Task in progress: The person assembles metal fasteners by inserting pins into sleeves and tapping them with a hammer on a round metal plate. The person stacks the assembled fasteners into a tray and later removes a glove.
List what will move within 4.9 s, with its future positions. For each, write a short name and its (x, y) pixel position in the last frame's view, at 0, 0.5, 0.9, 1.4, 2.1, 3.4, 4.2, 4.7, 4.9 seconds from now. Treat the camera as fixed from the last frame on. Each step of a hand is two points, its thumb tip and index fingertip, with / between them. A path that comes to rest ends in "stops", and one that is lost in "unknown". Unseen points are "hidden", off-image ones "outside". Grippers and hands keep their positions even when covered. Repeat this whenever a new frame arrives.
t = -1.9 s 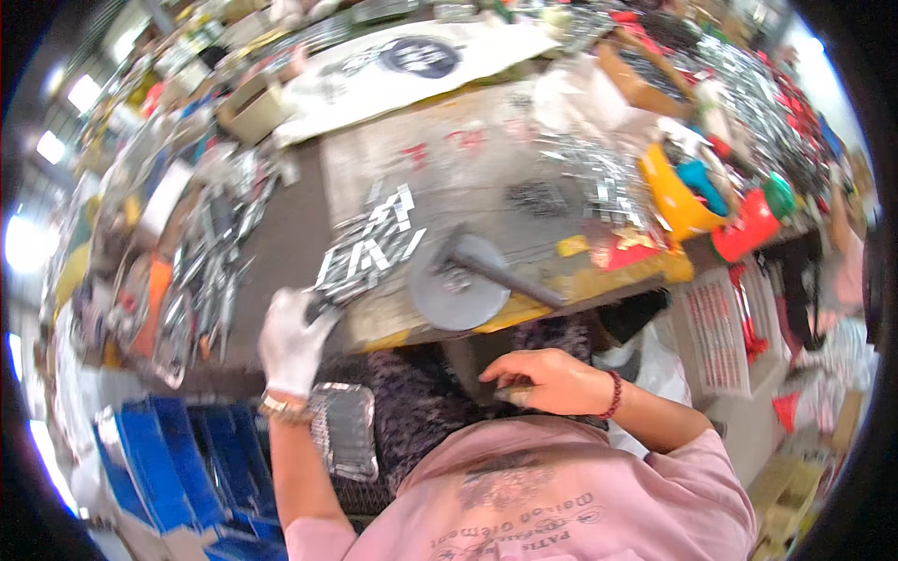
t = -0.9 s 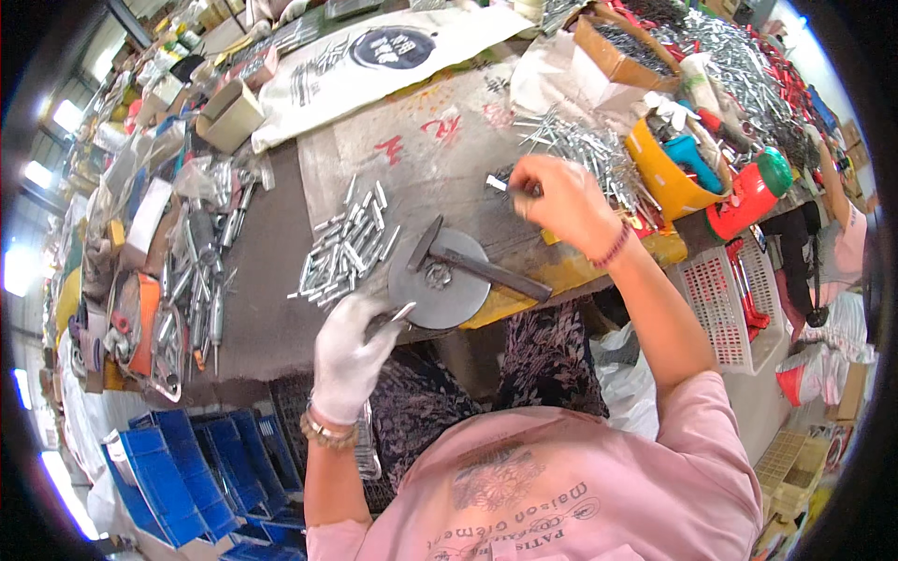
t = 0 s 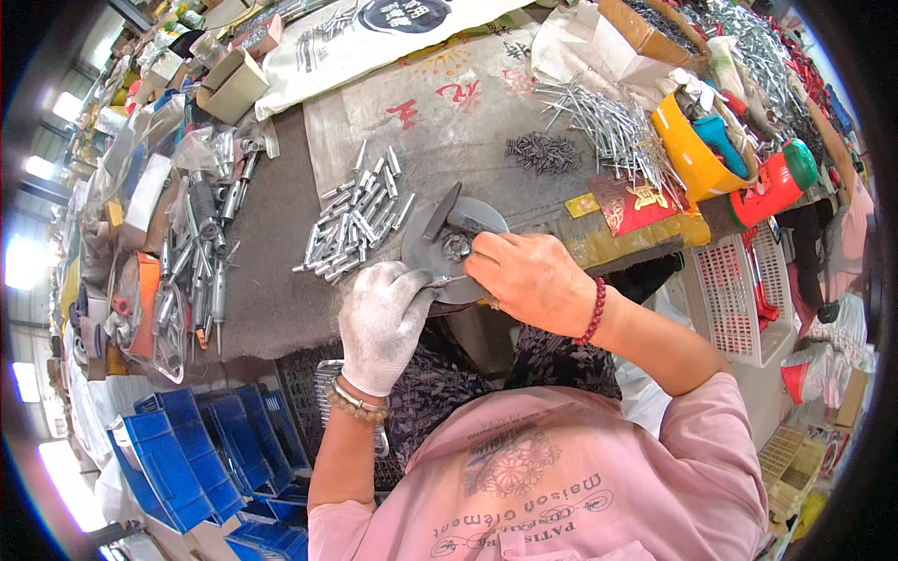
dark metal hammer: (469, 226) (469, 226) (469, 226) (469, 226) (469, 226) (469, 226) (474, 273) (467, 237) (481, 230)
silver metal sleeve: (435, 282) (434, 285) (428, 289) (429, 286) (443, 278) (407, 275) (437, 282) stops
long thin metal pin: (456, 278) (456, 279) (466, 276) (466, 275) (465, 272) hidden (464, 277) (478, 273) (477, 272)
left hand: (427, 293)/(424, 280) (424, 294)/(424, 283) (425, 298)/(421, 287) (426, 290)/(419, 285) (425, 286)/(426, 276) (385, 279)/(384, 273) (428, 294)/(428, 279) stops
right hand: (486, 284)/(483, 276) (482, 285)/(479, 277) (513, 222)/(508, 214) (537, 184)/(545, 175) (472, 271)/(468, 260) (459, 256)/(460, 241) (522, 305)/(478, 270) (518, 259)/(481, 225) (527, 251)/(498, 210)

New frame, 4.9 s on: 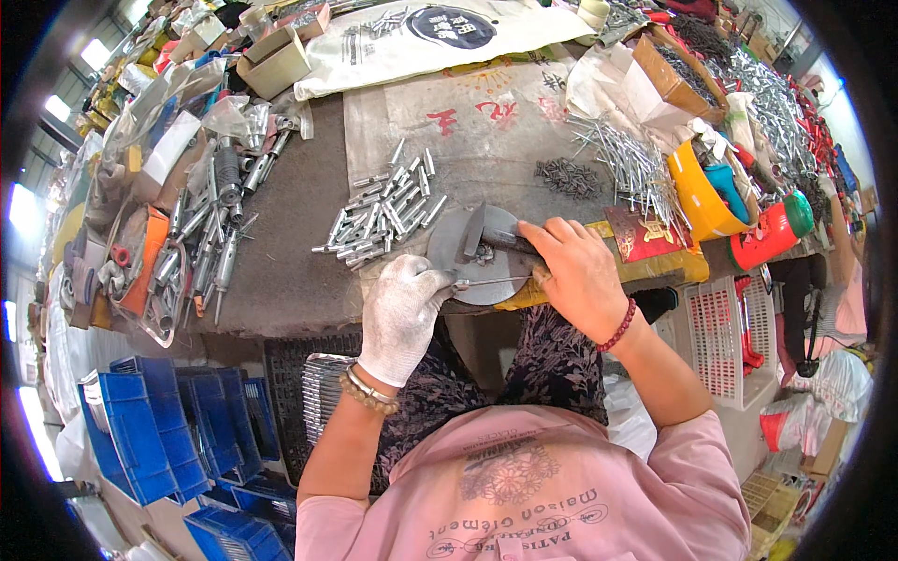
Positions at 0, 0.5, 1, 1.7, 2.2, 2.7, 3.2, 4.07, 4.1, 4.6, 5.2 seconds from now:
dark metal hammer: (505, 241) (492, 290) (495, 232) (539, 234) stops
silver metal sleeve: (457, 285) (453, 290) (443, 291) (436, 290) (455, 292) (452, 298) (407, 330) (323, 422) (322, 422) hidden hidden
long thin metal pin: (495, 280) hidden hidden hidden (485, 300) (477, 336) (438, 372) hidden hidden hidden hidden
left hand: (447, 295)/(448, 281) (448, 298)/(449, 286) (439, 298)/(435, 294) (428, 300)/(426, 292) (443, 298)/(444, 284) (447, 326)/(426, 286) (414, 352)/(391, 322) (327, 425)/(315, 423) (327, 423)/(315, 421) (259, 383)/(255, 377) (330, 436)/(305, 429)
right hand: (544, 268)/(523, 225) (545, 313)/(505, 284) (533, 266)/(509, 229) (468, 322)/(454, 299) (518, 319)/(520, 301) (495, 371)/(490, 355) (490, 395)/(469, 371) (493, 378)/(468, 367) (494, 377)/(470, 366) (478, 392)/(458, 379) (509, 372)/(490, 363)

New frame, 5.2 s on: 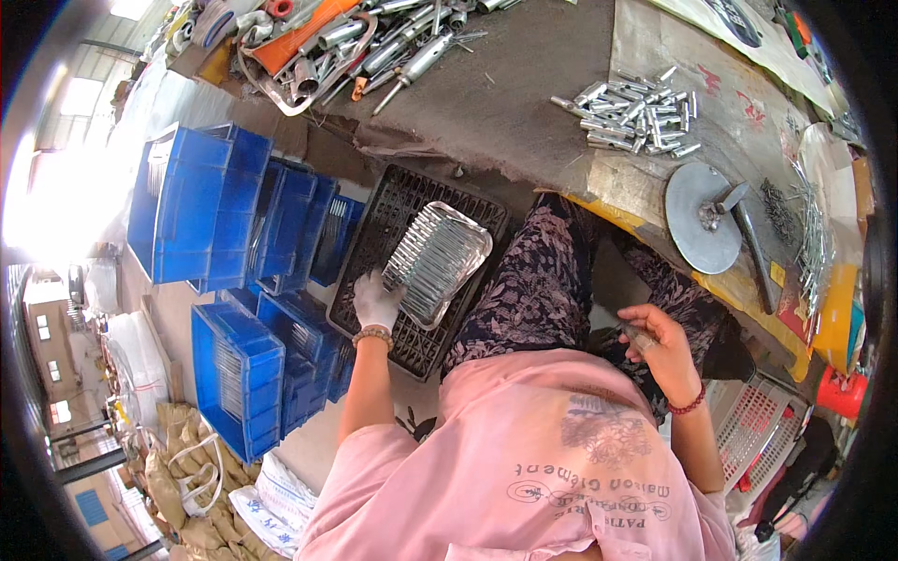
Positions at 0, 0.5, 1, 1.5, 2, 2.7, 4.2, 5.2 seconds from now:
silver metal sleeve: hidden hidden hidden hidden (589, 115) (669, 231) stops
long thin metal pin: hidden hidden hidden hidden hidden (785, 271) (691, 248) (701, 251)
left hand: (400, 290)/(379, 271) (403, 280)/(385, 262) (463, 170)/(460, 154) (571, 149)/(569, 136) (598, 155)/(594, 128) (657, 229)/(665, 217) (650, 234)/(657, 224) (652, 233)/(658, 226)
right hand: (632, 335)/(621, 315) (625, 333)/(613, 312) (613, 339)/(609, 314) (676, 345)/(675, 313) (813, 287)/(821, 273) (775, 277)/(787, 264) (730, 252)/(730, 241) (737, 241)/(744, 226)

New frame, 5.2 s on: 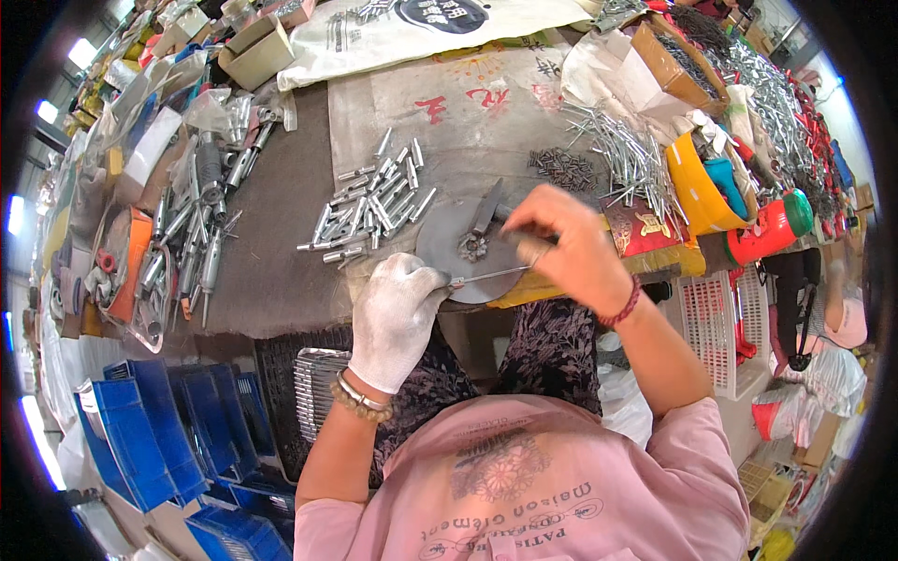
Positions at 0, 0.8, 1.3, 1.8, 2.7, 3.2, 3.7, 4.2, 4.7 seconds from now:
dark metal hammer: (501, 213) (501, 213) (523, 221) (496, 282) (523, 250) stops
silver metal sleeve: (453, 283) (455, 281) (456, 280) (448, 282) (455, 292) (452, 291) (348, 371) (314, 425) hidden
long thin metal pin: (495, 273) (472, 279) (497, 272) (492, 283) (484, 302) (474, 331) (382, 397) hidden hidden
left hand: (439, 293)/(440, 286) (440, 294)/(440, 286) (444, 295)/(443, 285) (445, 293)/(441, 285) (441, 296)/(438, 284) (442, 318)/(419, 276) (359, 384)/(333, 370) (320, 428)/(308, 425) (308, 426)/(299, 425)
right hand: (522, 240)/(518, 223) (481, 287)/(474, 269) (548, 244)/(536, 208) (541, 310)/(511, 273) (511, 320)/(507, 297) (490, 362)/(482, 340) (487, 370)/(456, 338) (483, 369)/(449, 345) (486, 369)/(455, 352)

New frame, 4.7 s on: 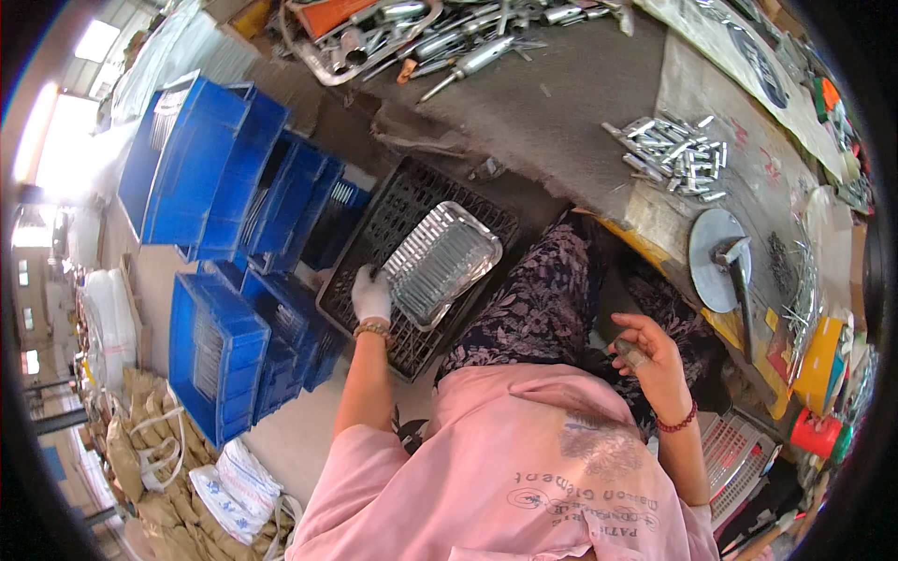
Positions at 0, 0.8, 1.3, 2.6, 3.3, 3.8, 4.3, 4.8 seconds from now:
left hand: (381, 274)/(371, 267) (414, 130)/(422, 100) unknown

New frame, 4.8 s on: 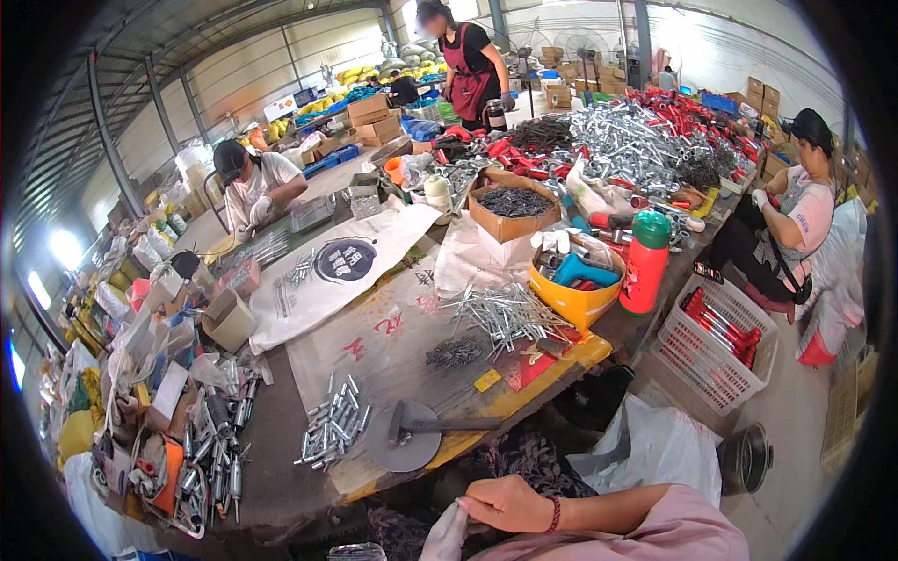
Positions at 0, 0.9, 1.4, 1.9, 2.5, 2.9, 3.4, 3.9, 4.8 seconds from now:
white work glove: hidden hidden hidden hidden hidden hidden (504, 526) (511, 527) (514, 379)
left hand: (453, 510)/(469, 498) (505, 526)/(499, 504) (504, 538)/(516, 516) (504, 537)/(513, 525) (527, 544)/(532, 531) (533, 524)/(524, 510) (543, 524)/(540, 496) (502, 533)/(479, 498) outside
right hand: (460, 505)/(472, 505) (489, 476)/(495, 491) (470, 497)/(475, 505) (465, 496)/(473, 507) (470, 511)/(476, 511) (497, 465)/(482, 486) (526, 430)/(512, 449) (510, 474)/(485, 476) (680, 365)/(675, 311)

